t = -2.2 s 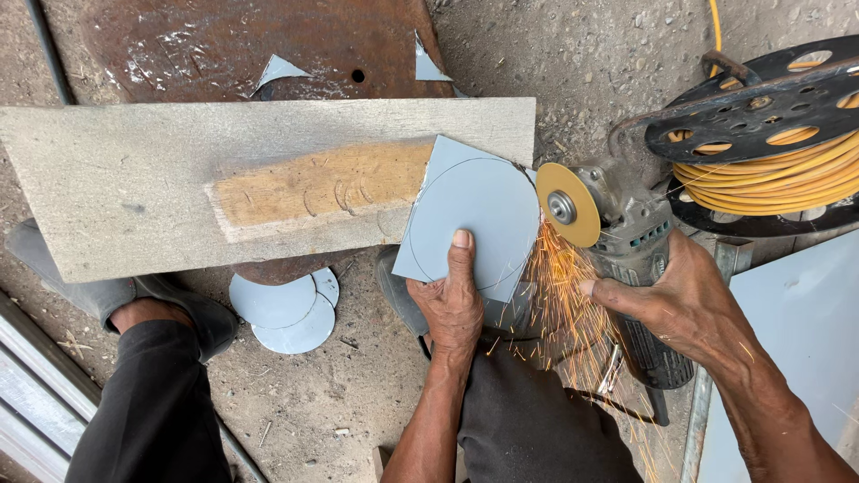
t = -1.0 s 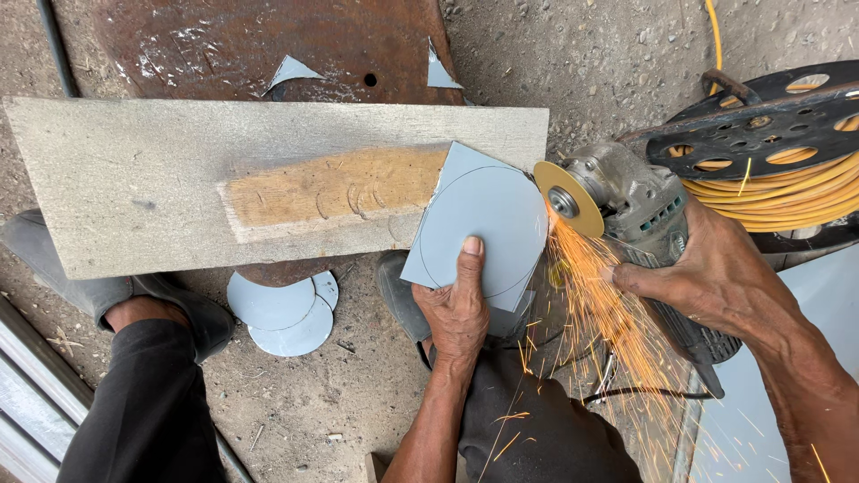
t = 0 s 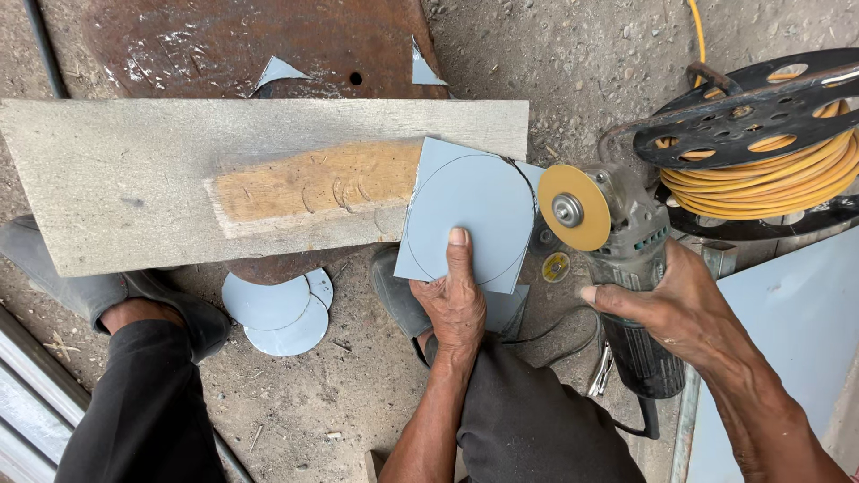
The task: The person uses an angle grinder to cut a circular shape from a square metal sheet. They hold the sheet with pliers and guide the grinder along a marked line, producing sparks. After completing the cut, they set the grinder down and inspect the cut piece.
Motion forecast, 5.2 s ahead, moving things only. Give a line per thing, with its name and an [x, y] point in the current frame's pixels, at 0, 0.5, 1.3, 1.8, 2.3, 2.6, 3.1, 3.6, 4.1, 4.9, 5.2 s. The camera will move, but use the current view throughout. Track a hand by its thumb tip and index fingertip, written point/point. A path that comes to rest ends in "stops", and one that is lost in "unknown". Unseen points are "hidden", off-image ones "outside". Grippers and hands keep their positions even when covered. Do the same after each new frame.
angle grinder with yellow disc: [624, 268] [625, 265] [635, 259] [645, 239] [651, 236] [648, 228] [657, 259] [614, 260] [633, 261] [621, 273] [626, 274]
square metal sheet with marked circle: [470, 217] [469, 218] [470, 219] [474, 218] [475, 218] [475, 217] [479, 222] [443, 214] [469, 224] [472, 218] [475, 215]
left hand: [457, 234]/[461, 228] [458, 237]/[459, 225] [462, 237]/[460, 223] [463, 238]/[464, 224] [467, 236]/[467, 224] [468, 236]/[465, 224] [474, 250]/[464, 223] [439, 227]/[432, 209] [459, 234]/[461, 217] [467, 229]/[467, 215] [468, 229]/[468, 212]
right hand: [589, 301]/[609, 243] [585, 292]/[609, 230] [595, 289]/[617, 218] [613, 278]/[639, 204] [617, 275]/[638, 191] [612, 266]/[637, 189] [629, 282]/[628, 245] [580, 286]/[606, 218] [603, 290]/[646, 200] [584, 297]/[615, 234] [589, 303]/[619, 235]

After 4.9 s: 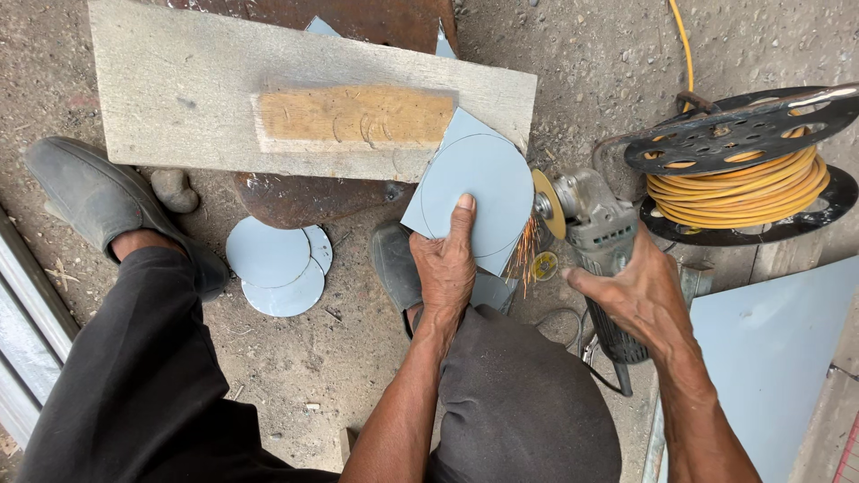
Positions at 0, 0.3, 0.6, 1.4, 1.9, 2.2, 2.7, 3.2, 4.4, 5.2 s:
angle grinder with yellow disc: [604, 258] [609, 259] [597, 271] [597, 258] [619, 248] [621, 239] [608, 260] [582, 290] [607, 316] [683, 392]
square metal sheet with marked circle: [472, 193] [476, 191] [479, 188] [480, 190] [481, 192] [482, 191] [482, 195] [474, 196] [425, 139] [444, 151]
left hand: [467, 200]/[467, 193] [469, 199]/[468, 190] [473, 198]/[475, 190] [473, 201]/[472, 190] [478, 200]/[483, 191] [479, 203]/[486, 196] [477, 206]/[481, 198] [466, 208]/[471, 200] [430, 116]/[389, 123] outside/[613, 417]
right hand: [569, 276]/[601, 224] [573, 281]/[604, 226] [557, 297]/[589, 253] [557, 280]/[590, 242] [584, 269]/[617, 204] [591, 262]/[627, 191] [570, 280]/[602, 233] [548, 312]/[577, 277] [581, 325]/[600, 296] [685, 361]/[664, 345]

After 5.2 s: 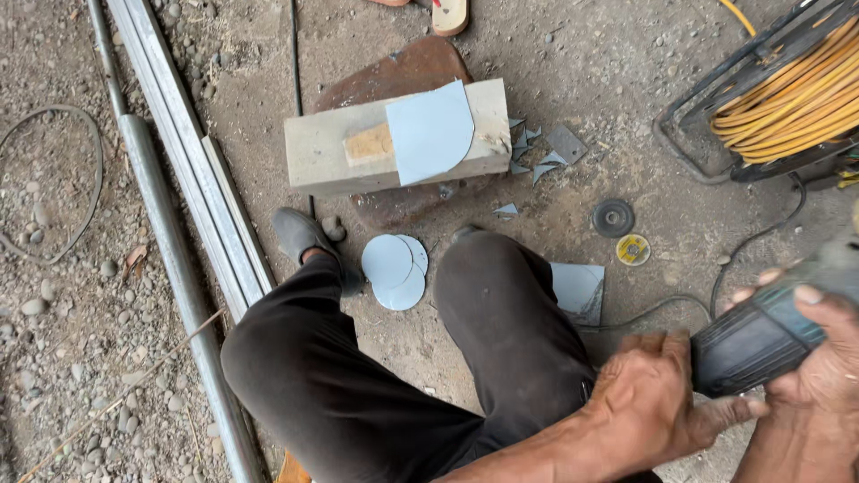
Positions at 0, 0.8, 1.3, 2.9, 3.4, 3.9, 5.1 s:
angle grinder with yellow disc: [785, 322] outside outside [726, 287] [675, 288] stops
square metal sheet with marked circle: [429, 131] [429, 131] [429, 131] [429, 131] [429, 131] [429, 131] [349, 164]
locking pliers: hidden hidden [752, 368] [752, 368] [765, 358] [777, 349] [487, 306]
left hand: [765, 416]/[674, 345] [746, 476]/[681, 364] outside/[718, 431] [305, 281]/[273, 250] [342, 276]/[314, 256] [406, 157]/[406, 176] [264, 176]/[290, 175]
right hand: [804, 298]/[776, 289] [849, 377]/[823, 318] [764, 393]/[806, 367] [647, 296]/[699, 276] [674, 313]/[703, 306] [741, 325]/[749, 310] [524, 286]/[486, 238]

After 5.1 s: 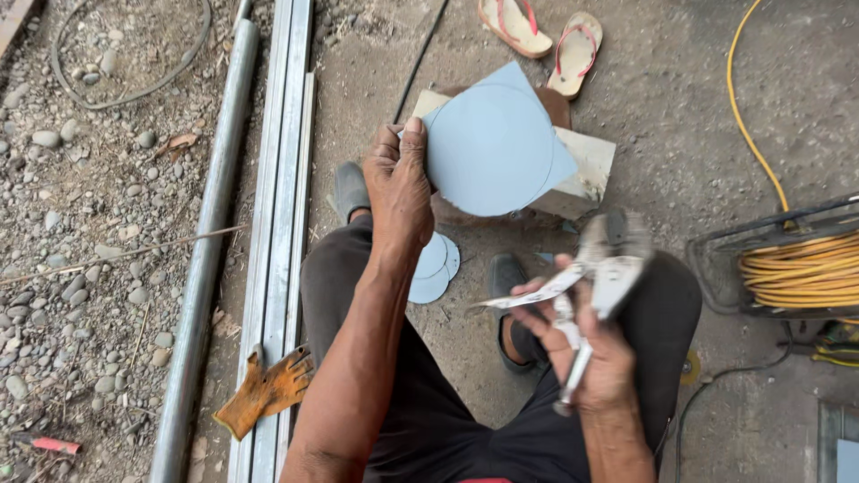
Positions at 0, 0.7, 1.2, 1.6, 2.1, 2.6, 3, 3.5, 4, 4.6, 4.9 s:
square metal sheet with marked circle: [494, 144] [524, 164] [526, 168] [520, 176] [522, 177] [515, 177] [525, 174] [527, 165] [539, 168] [521, 189] [512, 192]
locking pliers: [595, 295] [520, 278] [518, 269] [523, 270] [520, 267] [524, 269] [530, 256] [532, 219] [529, 238] [523, 266] [518, 266]
left hand: [411, 121]/[425, 131] [439, 168]/[454, 185] [438, 175]/[453, 197] [455, 192]/[457, 204] [454, 198]/[460, 211] [446, 192]/[452, 205] [461, 185]/[470, 193] [470, 167]/[477, 177] [481, 162]/[485, 164] [448, 199]/[456, 215] [440, 203]/[447, 221]
right hand: [590, 307]/[557, 260] [494, 301]/[495, 291] [492, 289]/[500, 288] [494, 290]/[500, 291] [493, 289]/[500, 290] [496, 290]/[504, 289] [510, 274]/[522, 258] [500, 220]/[512, 218] unknown

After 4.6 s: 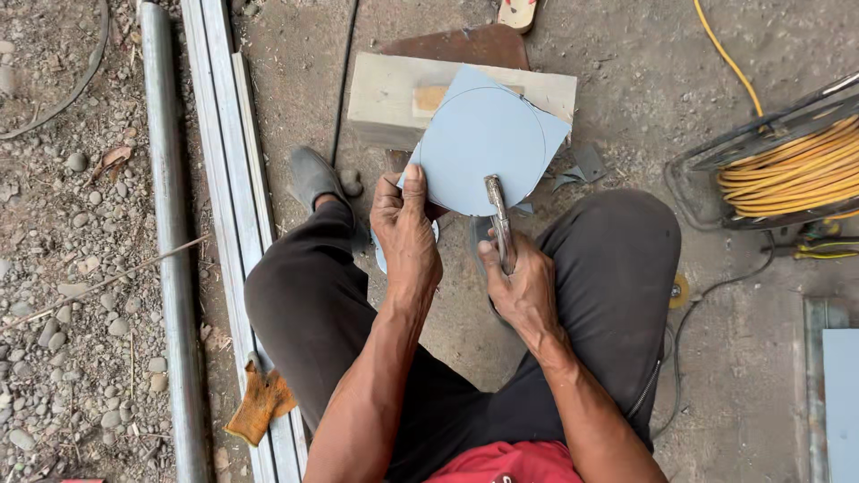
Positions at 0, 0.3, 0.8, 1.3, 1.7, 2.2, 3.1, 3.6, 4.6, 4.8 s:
angle grinder with yellow disc: [678, 290] [678, 290] [678, 290] [678, 290] [678, 290] [678, 290] [678, 290] [652, 313] [702, 289] [768, 271]
square metal sheet with marked circle: [486, 144] [475, 150] [472, 152] [460, 158] [471, 151] [492, 124] [442, 63] [407, 86] [473, 50] [475, 48]
locking pliers: [501, 228] [490, 232] [487, 231] [480, 234] [488, 230] [501, 216] [427, 156] [401, 157] [474, 127] [476, 128]
left hand: [411, 169]/[423, 184] [403, 175]/[415, 193] [405, 169]/[417, 184] [408, 174]/[424, 182] [379, 183]/[419, 187] [471, 232]/[481, 224] [442, 125]/[455, 156] [416, 138]/[426, 162] [504, 146]/[454, 105] [508, 151]/[444, 113]
right hand: [480, 241]/[491, 240] [471, 237]/[483, 239] [467, 231]/[481, 230] [458, 239]/[476, 210] [463, 233]/[476, 235] [482, 214]/[482, 211] [645, 270]/[649, 274] [606, 313]/[663, 329] [676, 309]/[668, 299] [749, 329]/[707, 280]

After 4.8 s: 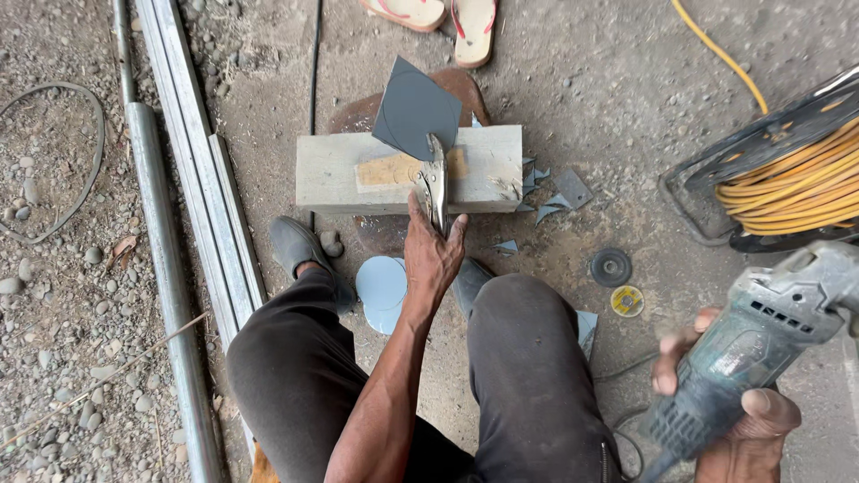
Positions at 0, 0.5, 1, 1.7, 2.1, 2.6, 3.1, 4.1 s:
angle grinder with yellow disc: [745, 349] [759, 376] outside outside outside outside outside outside
square metal sheet with marked circle: [416, 110] [525, 303] [525, 303] [525, 303] [525, 303] [525, 303] [525, 303] [484, 149]
locking pliers: [435, 184] [476, 291] [476, 291] [476, 291] [476, 291] [476, 291] [476, 291] [475, 253]
left hand: [467, 207]/[398, 176] outside/[631, 387] outside outside outside outside [448, 291]/[440, 236] [516, 239]/[501, 219]
right hand: [751, 392]/[704, 326] [814, 404]/[739, 328] outside outside outside outside outside outside

